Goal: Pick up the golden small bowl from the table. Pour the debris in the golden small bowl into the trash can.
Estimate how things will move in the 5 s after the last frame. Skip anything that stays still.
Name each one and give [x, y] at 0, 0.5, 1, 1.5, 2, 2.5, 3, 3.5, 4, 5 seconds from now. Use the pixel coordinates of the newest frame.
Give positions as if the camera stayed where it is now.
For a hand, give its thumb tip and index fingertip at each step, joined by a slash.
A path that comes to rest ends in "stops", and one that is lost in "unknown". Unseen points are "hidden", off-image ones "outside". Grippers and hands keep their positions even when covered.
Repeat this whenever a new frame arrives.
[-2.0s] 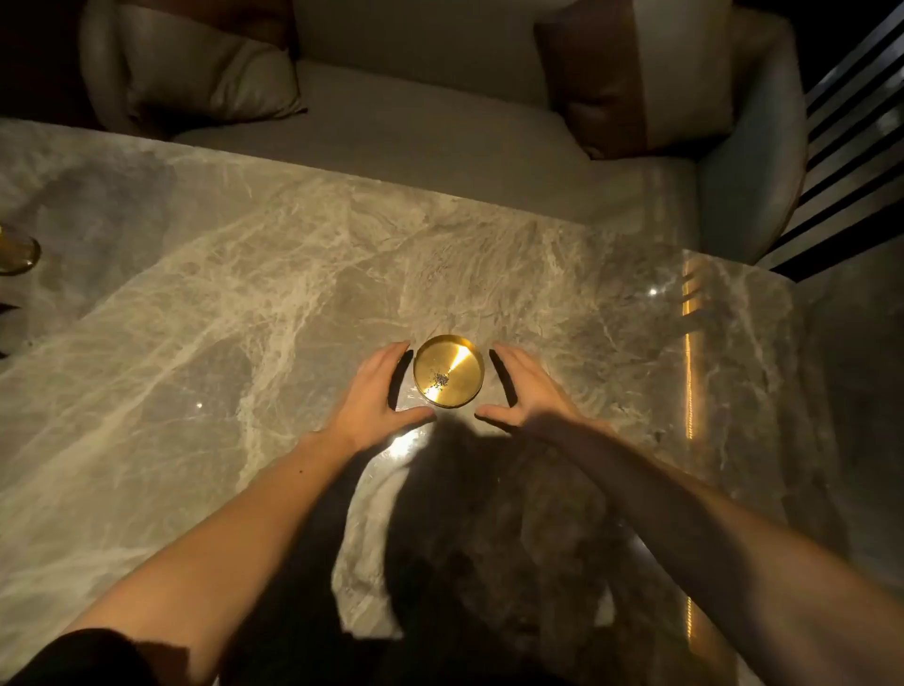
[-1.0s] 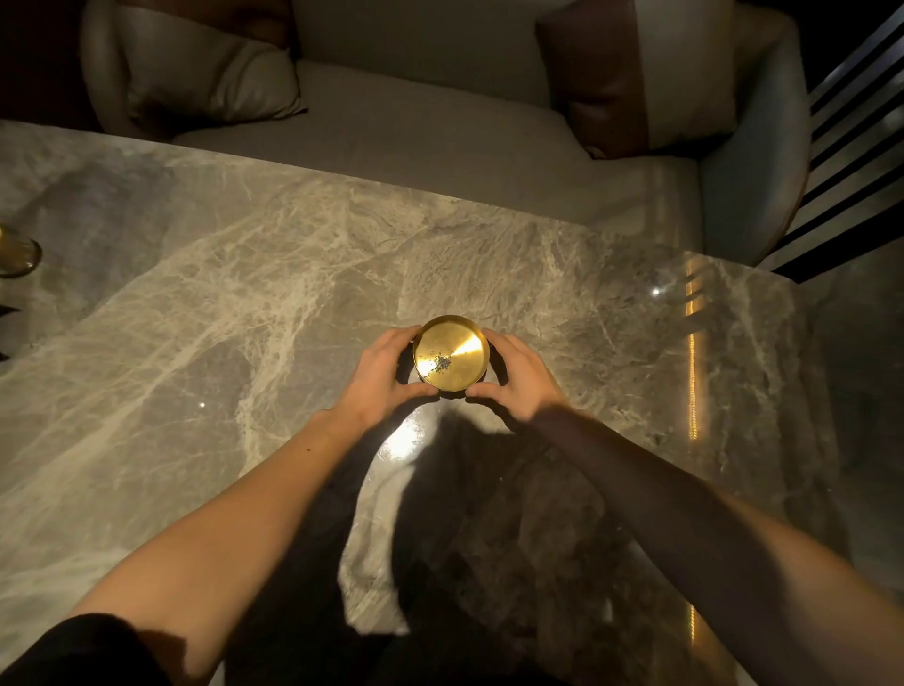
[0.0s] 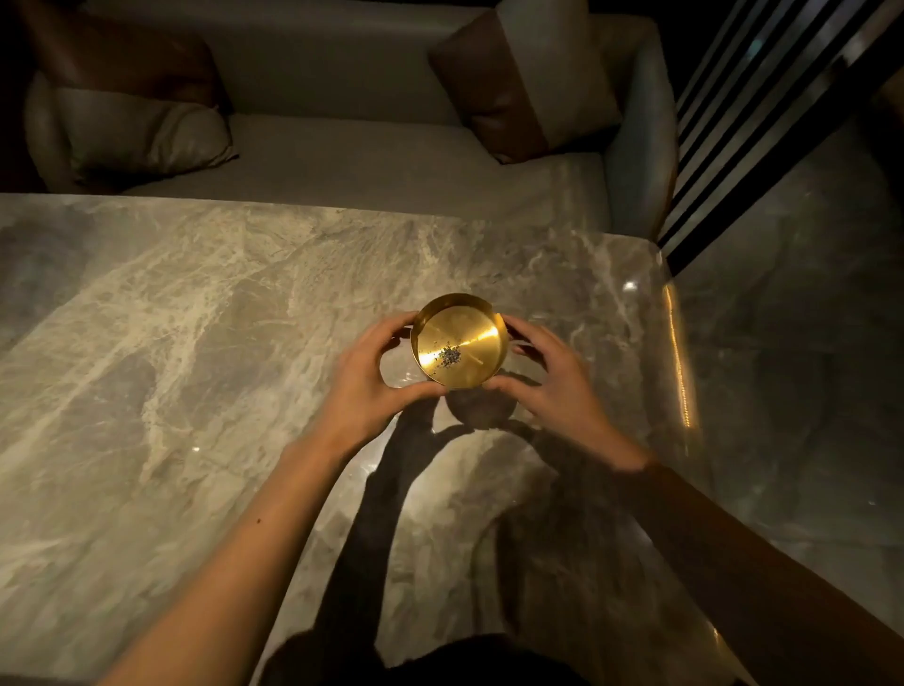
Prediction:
small golden bowl: [459, 341] [514, 347] [479, 349] [616, 355] [869, 376] [880, 391] [819, 436] [815, 453] [742, 467] [655, 471]
left hand: [451, 392]/[427, 314] [498, 398]/[468, 317] [468, 401]/[445, 315] [611, 411]/[584, 320] [875, 438]/[810, 342] [888, 436]/[834, 359] [821, 463]/[774, 407] [830, 472]/[778, 433] [747, 483]/[723, 464] [649, 473]/[636, 472]
right hand: [482, 386]/[495, 315] [527, 395]/[545, 321] [501, 396]/[523, 321] [642, 404]/[658, 324] [875, 424]/[879, 342] [885, 432]/[883, 373] [841, 465]/[834, 429] [842, 473]/[817, 448] [758, 480]/[745, 462] [667, 472]/[662, 471]

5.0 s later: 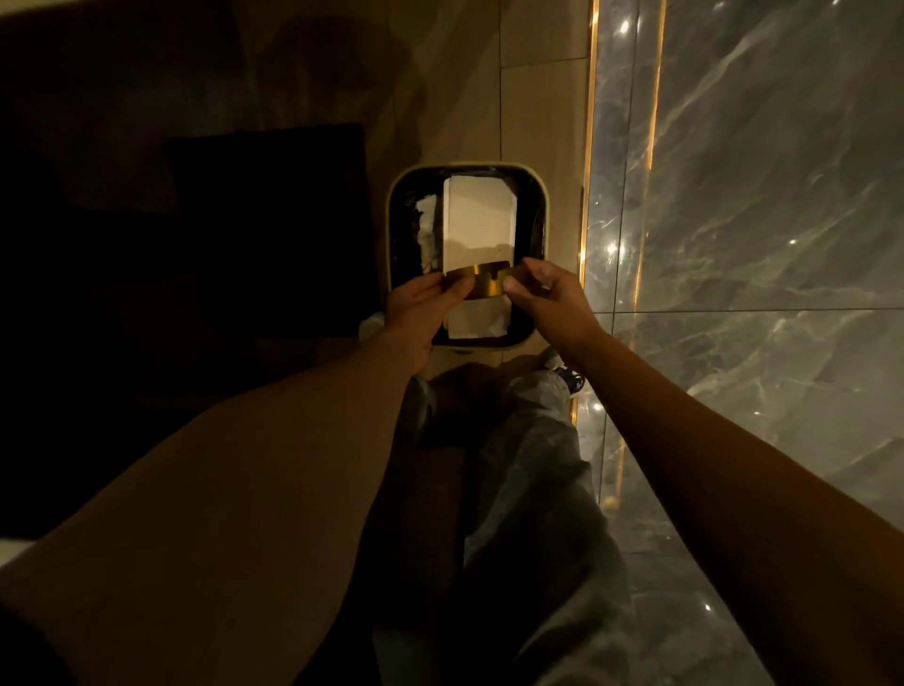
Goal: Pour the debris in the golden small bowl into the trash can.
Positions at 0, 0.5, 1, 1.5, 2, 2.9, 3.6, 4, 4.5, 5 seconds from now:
left hand: [471, 284]/[462, 278] [459, 266]/[455, 271] [451, 270]/[442, 251] [486, 303]/[450, 239] [485, 309]/[461, 223] [498, 318]/[477, 240] [500, 318]/[470, 237] [499, 319]/[476, 245] [503, 326]/[474, 250] [497, 326]/[470, 243]
right hand: [507, 280]/[503, 275] [500, 263]/[505, 262] [506, 273]/[501, 251] [507, 271]/[506, 239] [507, 272]/[493, 248] [499, 294]/[492, 246] [494, 307]/[487, 260] [498, 301]/[493, 256] [499, 316]/[490, 270] [507, 307]/[509, 252]

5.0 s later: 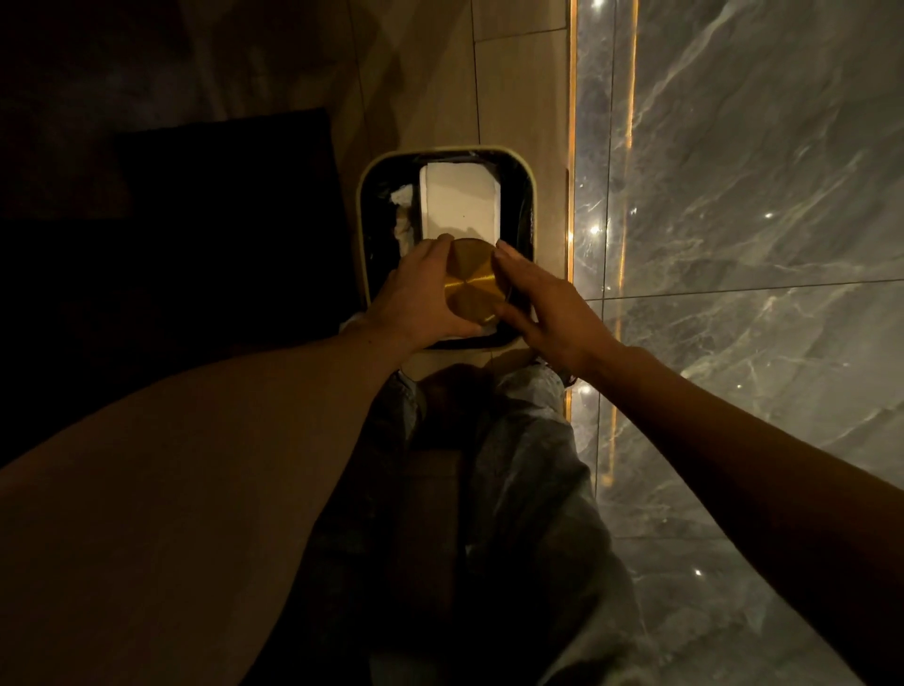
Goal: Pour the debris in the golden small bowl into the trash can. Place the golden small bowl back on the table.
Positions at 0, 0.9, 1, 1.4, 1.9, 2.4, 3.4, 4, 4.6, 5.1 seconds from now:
small golden bowl: [470, 281] [485, 285] [485, 283] [487, 288] [544, 327] hidden hidden hidden hidden hidden
left hand: [488, 328]/[453, 238] [468, 244]/[463, 268] [453, 244]/[455, 254] [459, 271]/[447, 231] [558, 465]/[467, 217] unknown
right hand: [498, 307]/[497, 246] [519, 261]/[520, 269] [525, 255]/[530, 263] [542, 282]/[533, 258] [563, 448]/[629, 262] unknown

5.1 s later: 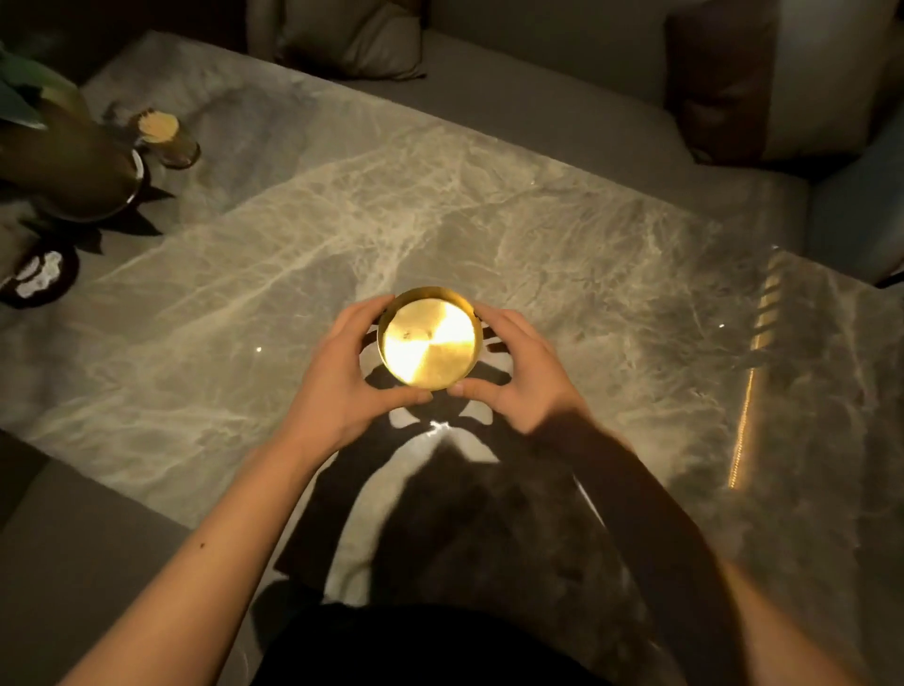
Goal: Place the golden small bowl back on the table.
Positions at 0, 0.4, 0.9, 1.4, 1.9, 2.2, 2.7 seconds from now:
small golden bowl: [429, 339] [193, 281] [22, 304] outside outside stops
left hand: [422, 396]/[395, 297] [173, 327]/[160, 247] [29, 359]/outside outside outside outside outside
right hand: [439, 385]/[455, 304] [209, 327]/[235, 256] [31, 343]/[64, 270] outside/[25, 300] outside/[7, 304] outside/[15, 307] outside/[14, 307]

